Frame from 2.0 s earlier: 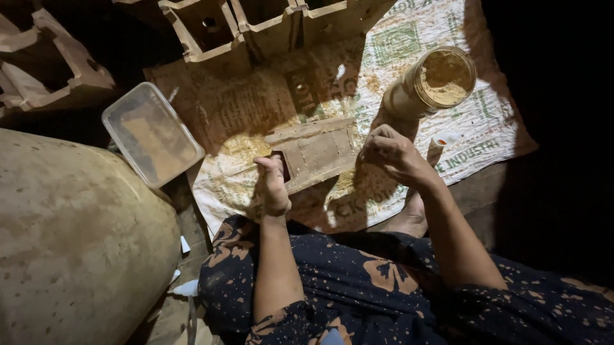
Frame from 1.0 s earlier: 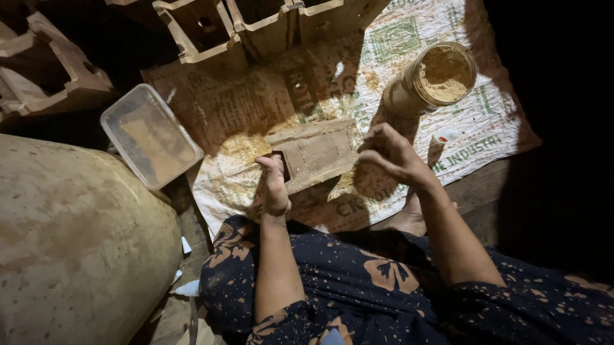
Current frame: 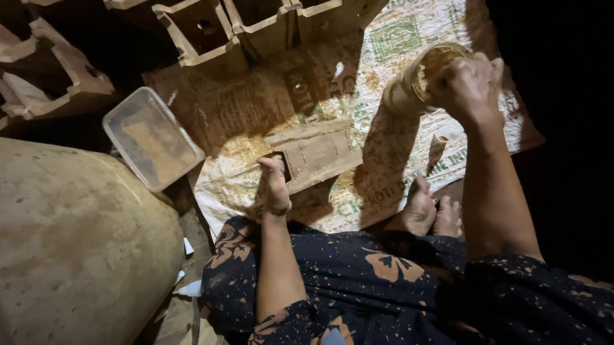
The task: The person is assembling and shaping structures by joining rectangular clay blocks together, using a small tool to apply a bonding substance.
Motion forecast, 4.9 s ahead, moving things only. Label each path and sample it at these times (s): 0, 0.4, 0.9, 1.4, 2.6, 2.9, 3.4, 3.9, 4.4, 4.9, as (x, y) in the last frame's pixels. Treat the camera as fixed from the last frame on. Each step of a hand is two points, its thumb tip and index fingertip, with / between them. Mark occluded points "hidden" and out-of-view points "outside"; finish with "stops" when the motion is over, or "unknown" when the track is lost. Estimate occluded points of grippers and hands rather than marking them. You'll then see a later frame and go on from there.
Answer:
left hand: (261, 162)/(282, 174) (261, 159)/(287, 161) (267, 157)/(290, 163) (267, 155)/(290, 167) (260, 155)/(287, 165) (267, 158)/(294, 160) (264, 160)/(283, 171) (255, 159)/(282, 168) (260, 159)/(288, 163) (257, 157)/(283, 167)
right hand: (447, 79)/(449, 95) (368, 153)/(365, 152) (350, 169)/(357, 146) (349, 167)/(357, 144) (350, 163)/(357, 142) (353, 156)/(358, 137) (436, 72)/(439, 71) (411, 110)/(413, 106) (356, 163)/(358, 158) (350, 167)/(357, 147)

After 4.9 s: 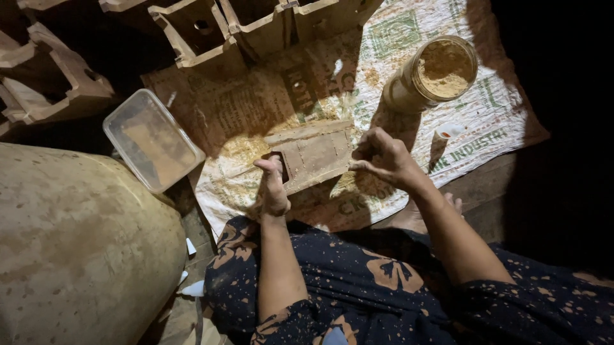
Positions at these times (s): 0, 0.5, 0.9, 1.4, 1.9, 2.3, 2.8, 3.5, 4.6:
hollow rectangular brown block: (308, 154) (310, 154) (288, 142) (290, 141) (292, 142) (296, 138) (310, 145) (316, 144) (290, 138)
small white glue bottle: (442, 138) (442, 138) (442, 138) (442, 138) (429, 145) (341, 194) (341, 163) (328, 163) (329, 170)
left hand: (256, 157)/(284, 166) (252, 158)/(278, 166) (230, 166)/(271, 164) (244, 163)/(263, 160) (251, 164)/(266, 157) (250, 161)/(269, 168) (268, 157)/(285, 168) (278, 153)/(297, 153) (241, 163)/(263, 169)
right hand: (351, 165)/(358, 144) (357, 149)/(362, 132) (396, 160)/(409, 164) (423, 140)/(463, 126) (411, 135)/(423, 136) (329, 191)/(330, 182) (330, 169)/(344, 156) (322, 169)/(335, 161) (326, 180)/(325, 153)

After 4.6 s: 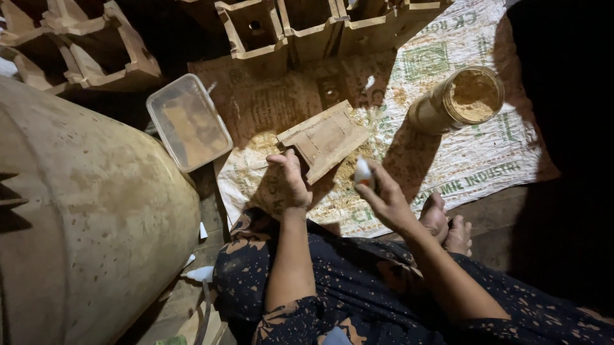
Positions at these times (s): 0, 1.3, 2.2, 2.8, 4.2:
small white glue bottle: (364, 174) (352, 187) (338, 191) (337, 191) (343, 189)
left hand: (274, 156)/(292, 166) (269, 163)/(299, 141) (293, 148)/(300, 139) (301, 146)/(292, 136) (276, 160)/(294, 146)
right hand: (354, 185)/(356, 159) (346, 201)/(345, 178) (338, 192)/(339, 185) (338, 191)/(337, 187) (342, 187)/(341, 184)

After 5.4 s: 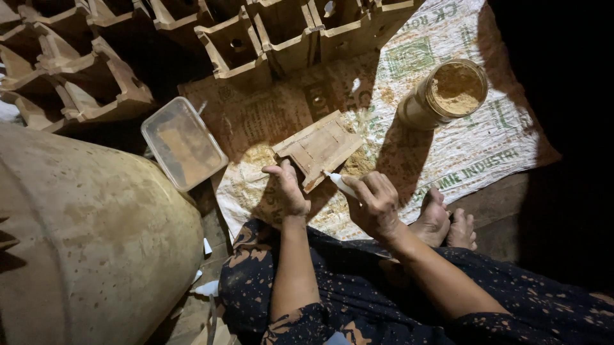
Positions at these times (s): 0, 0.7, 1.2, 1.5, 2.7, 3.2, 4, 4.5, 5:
small white glue bottle: (343, 184) (351, 179) (358, 174) (361, 172) (372, 164) (380, 161) (338, 190) (346, 186) (382, 160)
left hand: (284, 164)/(300, 161) (270, 158)/(294, 148) (267, 168)/(290, 177) (272, 169)/(290, 162) (266, 165)/(294, 152) (265, 166)/(296, 155) (270, 172)/(297, 151) (270, 171)/(298, 167) (278, 159)/(291, 150)
right hand: (344, 183)/(345, 181) (349, 177)/(351, 174) (354, 173)/(358, 169) (357, 170)/(362, 167) (369, 162)/(375, 161) (376, 160)/(381, 156) (338, 191)/(340, 187) (345, 185)/(347, 183) (379, 166)/(385, 155)

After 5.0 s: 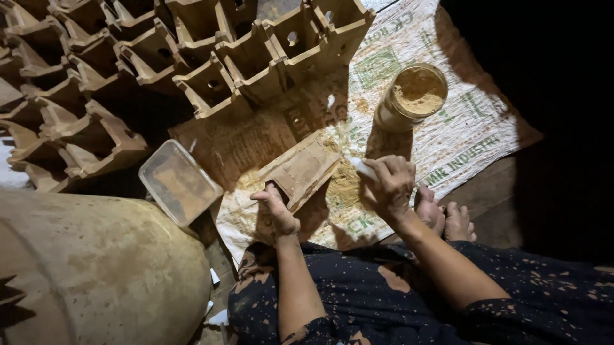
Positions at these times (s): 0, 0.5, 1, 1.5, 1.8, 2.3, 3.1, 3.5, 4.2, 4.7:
hollow rectangular brown block: (300, 171) (301, 170) (297, 174) (264, 173) (271, 170) (280, 169) (279, 184) (273, 202) (259, 203) (248, 186)
small white glue bottle: (364, 168) (359, 170) (366, 165) (414, 149) (414, 146) (402, 146) (468, 92) (440, 125) (420, 125) (437, 124)
left hand: (263, 183)/(275, 171) (254, 198)/(269, 179) (250, 197)/(275, 209) (271, 184)/(257, 173) (286, 165)/(263, 159) (303, 152)/(274, 145) (270, 200)/(257, 207) (268, 250)/(261, 232) (247, 239)/(242, 229) (249, 224)/(232, 210)
right hand: (362, 174)/(365, 163) (359, 171)/(362, 165) (371, 171)/(372, 160) (427, 159)/(440, 151) (432, 161)/(443, 153) (425, 160)/(433, 152) (505, 103)/(532, 92) (454, 125)/(470, 119) (432, 131)/(439, 117) (436, 118)/(441, 109)

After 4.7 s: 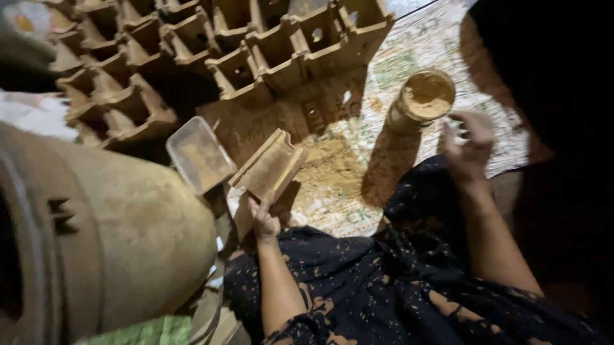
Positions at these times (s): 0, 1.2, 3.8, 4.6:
hollow rectangular brown block: (270, 168) (221, 239) (259, 270) (262, 330)
small white glue bottle: (457, 130) (445, 135) stops
white woven sack with green print: (361, 137) (360, 129) (350, 131) (362, 152)
left hand: (266, 200)/(253, 187) (205, 278)/(210, 260) outside/(229, 339) outside
right hand: (445, 122)/(450, 114) (316, 233)/(310, 229) (273, 229)/(263, 221) (315, 223)/(319, 226)

